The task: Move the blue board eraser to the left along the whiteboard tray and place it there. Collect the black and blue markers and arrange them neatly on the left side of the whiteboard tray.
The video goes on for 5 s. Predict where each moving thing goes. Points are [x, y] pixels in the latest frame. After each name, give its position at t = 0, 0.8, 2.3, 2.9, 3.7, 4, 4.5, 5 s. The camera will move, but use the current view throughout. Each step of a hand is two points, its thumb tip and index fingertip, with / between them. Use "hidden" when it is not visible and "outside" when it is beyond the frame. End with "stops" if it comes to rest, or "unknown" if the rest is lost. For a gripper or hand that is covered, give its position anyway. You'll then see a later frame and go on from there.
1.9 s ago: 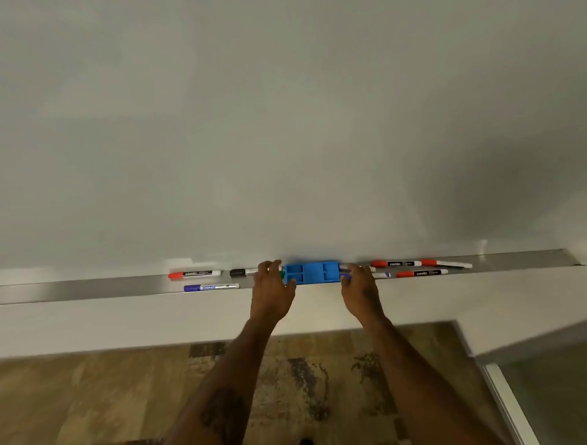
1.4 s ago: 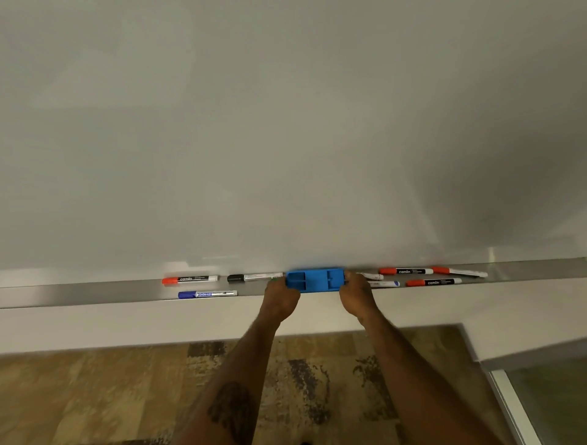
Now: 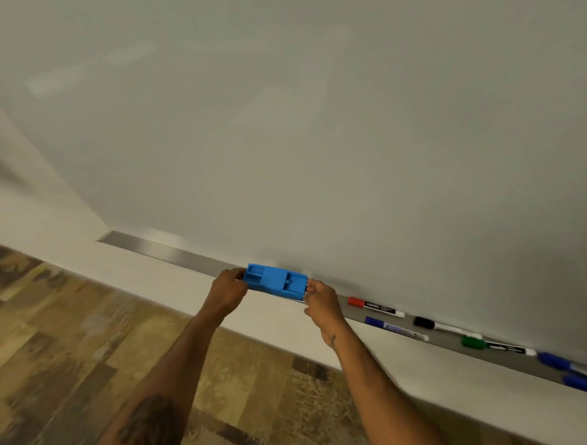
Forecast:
blue board eraser: [276, 281] [258, 278] stops
pair of red and blue markers: [386, 317] [386, 317] [395, 330] [323, 314] [298, 311] [330, 305] stops
black-capped marker: [447, 328] [447, 328] [456, 333] [376, 306] [329, 291] [334, 293] stops
left hand: [241, 290]/[251, 273] [226, 285]/[239, 271] [408, 338]/[404, 323] [329, 325]/[329, 310] [289, 319]/[299, 299] [316, 306]/[327, 292] [319, 302]/[307, 288] [315, 297]/[310, 292]
right hand: [308, 291]/[297, 282] [281, 291]/[272, 287] [468, 336]/[463, 335] [383, 309]/[380, 304] [331, 287]/[329, 288] [348, 304]/[349, 303] [350, 305]/[352, 303] [350, 304]/[357, 307]

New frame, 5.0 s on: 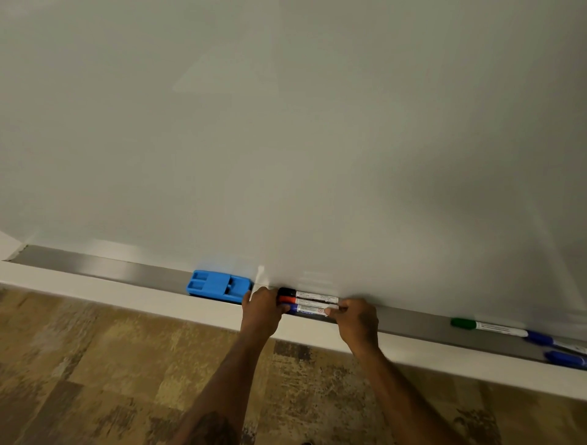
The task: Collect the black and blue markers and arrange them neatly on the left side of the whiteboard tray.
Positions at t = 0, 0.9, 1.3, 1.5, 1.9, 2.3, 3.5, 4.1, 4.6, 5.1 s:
green-capped marker: [489, 328] [489, 328] [489, 328] [489, 328] [499, 340] [475, 347] [320, 346] [331, 329] [381, 326] [384, 326]
pair of blue-capped markers: [563, 351] [563, 351] [563, 351] [563, 351] [556, 353] [549, 359] [387, 316] [382, 312] [387, 314] [387, 314]
left hand: [287, 301]/[281, 295] [288, 306]/[278, 295] [387, 315]/[370, 294] [489, 346]/[468, 314] [519, 360]/[507, 331] [488, 355]/[485, 342] [316, 355]/[323, 340] [315, 353]/[327, 326] [357, 326]/[372, 311] [366, 320]/[352, 310]
right hand: [328, 307]/[335, 307] [344, 307]/[334, 312] [499, 342]/[491, 332] [578, 364]/[579, 344] [582, 395]/[576, 357] [569, 368]/[551, 347] [378, 330]/[379, 307] [370, 324]/[370, 308] [409, 327]/[408, 318] [409, 333]/[414, 324]

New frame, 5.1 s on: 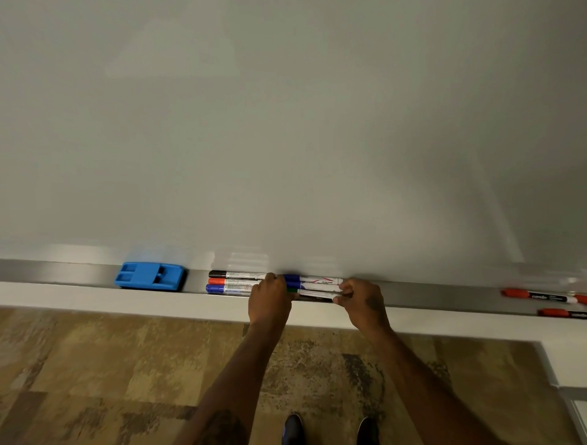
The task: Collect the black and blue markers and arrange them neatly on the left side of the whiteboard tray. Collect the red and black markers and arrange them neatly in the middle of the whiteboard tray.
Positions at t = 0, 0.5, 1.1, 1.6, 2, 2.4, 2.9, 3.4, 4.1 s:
pair of red-capped markers: [552, 305] [552, 305] [552, 305] [549, 307] [543, 310] [533, 311] [423, 322] [330, 336] [344, 315]
red-capped marker: [581, 299] [581, 299] [581, 299] [576, 302] outside outside [493, 288] [379, 284] [382, 283]
left hand: [296, 292]/[284, 284] [290, 294]/[281, 287] [498, 317]/[477, 288] outside/[545, 295] outside/[559, 304] [563, 317]/[549, 309] [442, 340]/[437, 312] [338, 355]/[329, 326] [353, 336]/[351, 304]
right hand: [335, 299]/[341, 290] [343, 288]/[338, 288] outside outside outside outside [534, 295]/[519, 284] [400, 286]/[395, 285] [377, 304]/[371, 297]

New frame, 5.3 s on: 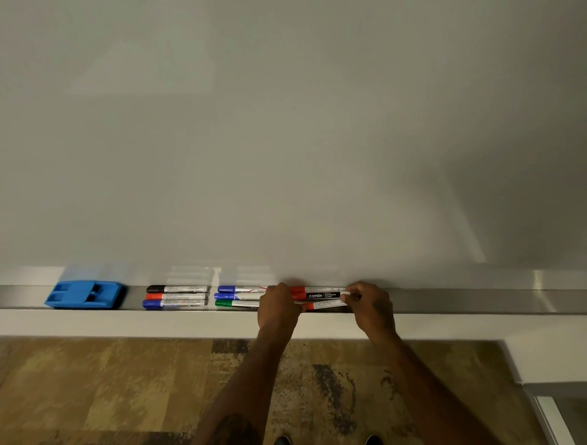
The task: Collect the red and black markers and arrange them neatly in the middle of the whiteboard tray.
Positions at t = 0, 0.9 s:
left hand: [309, 305]/[291, 297] [294, 301]/[290, 296]
right hand: [342, 294]/[347, 293] [355, 296]/[350, 293]

